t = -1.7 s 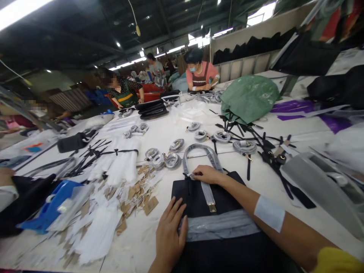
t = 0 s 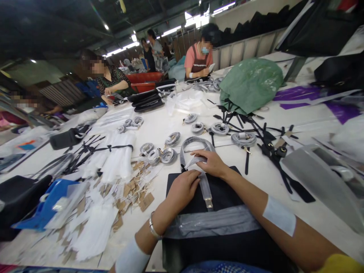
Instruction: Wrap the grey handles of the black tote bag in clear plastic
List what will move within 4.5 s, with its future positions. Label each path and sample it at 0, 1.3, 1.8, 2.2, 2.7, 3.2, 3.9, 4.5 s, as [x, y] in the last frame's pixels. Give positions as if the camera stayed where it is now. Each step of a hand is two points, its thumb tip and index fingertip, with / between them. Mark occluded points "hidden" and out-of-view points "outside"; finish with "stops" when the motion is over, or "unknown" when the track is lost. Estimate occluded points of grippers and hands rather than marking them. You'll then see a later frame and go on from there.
black tote bag with grey handles: [213, 216] [210, 209] [208, 203] [208, 202] [209, 205] [210, 224] stops
small white wrapping strip: [195, 162] [190, 168] [190, 167] [190, 167] [192, 167] [190, 166] [188, 167] [187, 169]
left hand: [199, 180]/[202, 175] [182, 168]/[185, 167] [184, 167]/[184, 160] [183, 168]/[185, 161] [185, 171]/[188, 168] [178, 206]/[181, 202] [182, 223]/[181, 225] [195, 230]/[198, 217]
right hand: [199, 163]/[191, 155] [190, 166]/[188, 166] [188, 167]/[186, 166] [188, 168]/[187, 168] [188, 167]/[187, 165] [188, 168]/[184, 164] [187, 169]/[180, 164] [186, 171]/[179, 166]

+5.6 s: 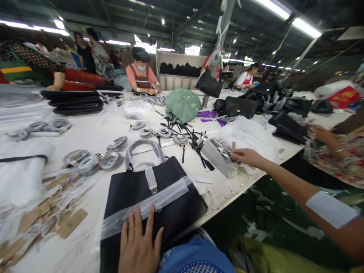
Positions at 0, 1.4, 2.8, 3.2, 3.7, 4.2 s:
piece of clear tape: [229, 154] [246, 165] [120, 222] [123, 216] stops
left hand: [157, 229]/[155, 207] [157, 230]/[154, 207] [157, 232]/[138, 212] stops
right hand: [231, 154]/[231, 156] [251, 171]/[251, 170] [121, 223]/[124, 224] [122, 220]/[128, 221] [124, 217]/[131, 219] [134, 215]/[134, 216]

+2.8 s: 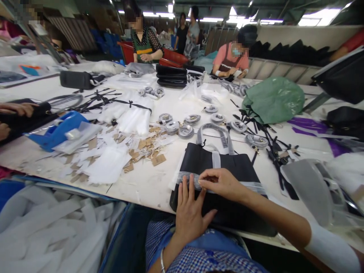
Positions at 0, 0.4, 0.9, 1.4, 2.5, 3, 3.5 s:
left hand: [216, 210]/[206, 183] [216, 210]/[206, 184] [216, 210]/[206, 184] [217, 210]/[207, 184] [229, 183]/[234, 168] [206, 201]/[204, 181] [194, 181]/[198, 171]
right hand: [199, 183]/[198, 185] [194, 181]/[196, 184] [193, 179]/[197, 184] [202, 184]/[200, 184] [208, 185]/[221, 183] [219, 194]/[212, 193] [226, 186]/[218, 177]

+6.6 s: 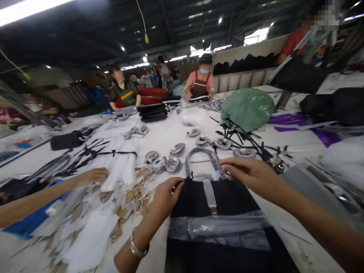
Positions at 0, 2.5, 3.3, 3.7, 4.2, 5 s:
black tote bag with grey handles: [216, 224] [198, 190] [206, 192] stops
small white wrapping strip: hidden hidden [202, 157] [205, 160] [206, 163] [205, 165]
left hand: [184, 185]/[186, 183] [198, 168]/[198, 166] [194, 166]/[192, 168] [193, 165]/[192, 167] [189, 163]/[189, 165] [191, 164]/[192, 164]

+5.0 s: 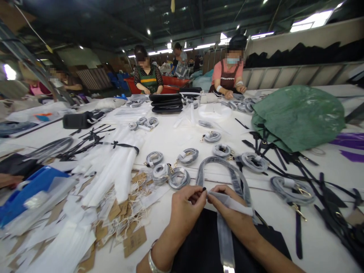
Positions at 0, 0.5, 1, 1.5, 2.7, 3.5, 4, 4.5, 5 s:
black tote bag with grey handles: [222, 246] [224, 249] [223, 247] [221, 248] [224, 253] [224, 252] stops
small white wrapping strip: [229, 202] [230, 202] [230, 200] [221, 196] [204, 189] [205, 192] [207, 201] [206, 200] [203, 206]
left hand: [205, 193]/[207, 193] [207, 192]/[211, 190] [206, 195]/[210, 193] [205, 199]/[209, 195] [202, 192]/[200, 190] [203, 201]/[203, 198] [210, 203]/[210, 203] [211, 200]/[210, 200] [208, 209]/[207, 212]
right hand: [211, 195]/[213, 196] [213, 194]/[211, 192] [212, 195]/[210, 193] [211, 195]/[214, 188] [209, 203]/[208, 203] [212, 197]/[212, 196] [215, 196]/[213, 195] [217, 196]/[215, 195] [216, 201]/[215, 197]

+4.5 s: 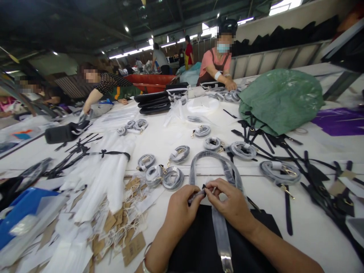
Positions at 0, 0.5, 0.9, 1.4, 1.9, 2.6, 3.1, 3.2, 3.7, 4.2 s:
black tote bag with grey handles: [221, 243] [222, 243] [222, 243] [220, 244] [225, 251] outside [228, 269] [229, 268] [231, 271] [231, 272]
small white wrapping strip: [198, 196] [196, 202] [192, 203] [169, 184] [171, 171] outside [270, 172] [269, 167] [278, 152] [292, 164]
left hand: [202, 195]/[202, 195] [200, 205]/[200, 208] [190, 205]/[188, 208] [170, 190]/[171, 197] [172, 168]/[172, 172] [246, 189]/[237, 182] [241, 192]/[242, 187] [243, 190]/[244, 184] [259, 195]/[256, 191] [231, 190]/[230, 188]
right hand: [208, 191]/[206, 190] [208, 195]/[207, 191] [208, 192]/[208, 184] [208, 187]/[207, 186] [213, 181]/[206, 171] outside [275, 188]/[272, 189] [273, 182]/[267, 183] [270, 163]/[261, 159] [279, 183]/[268, 170]

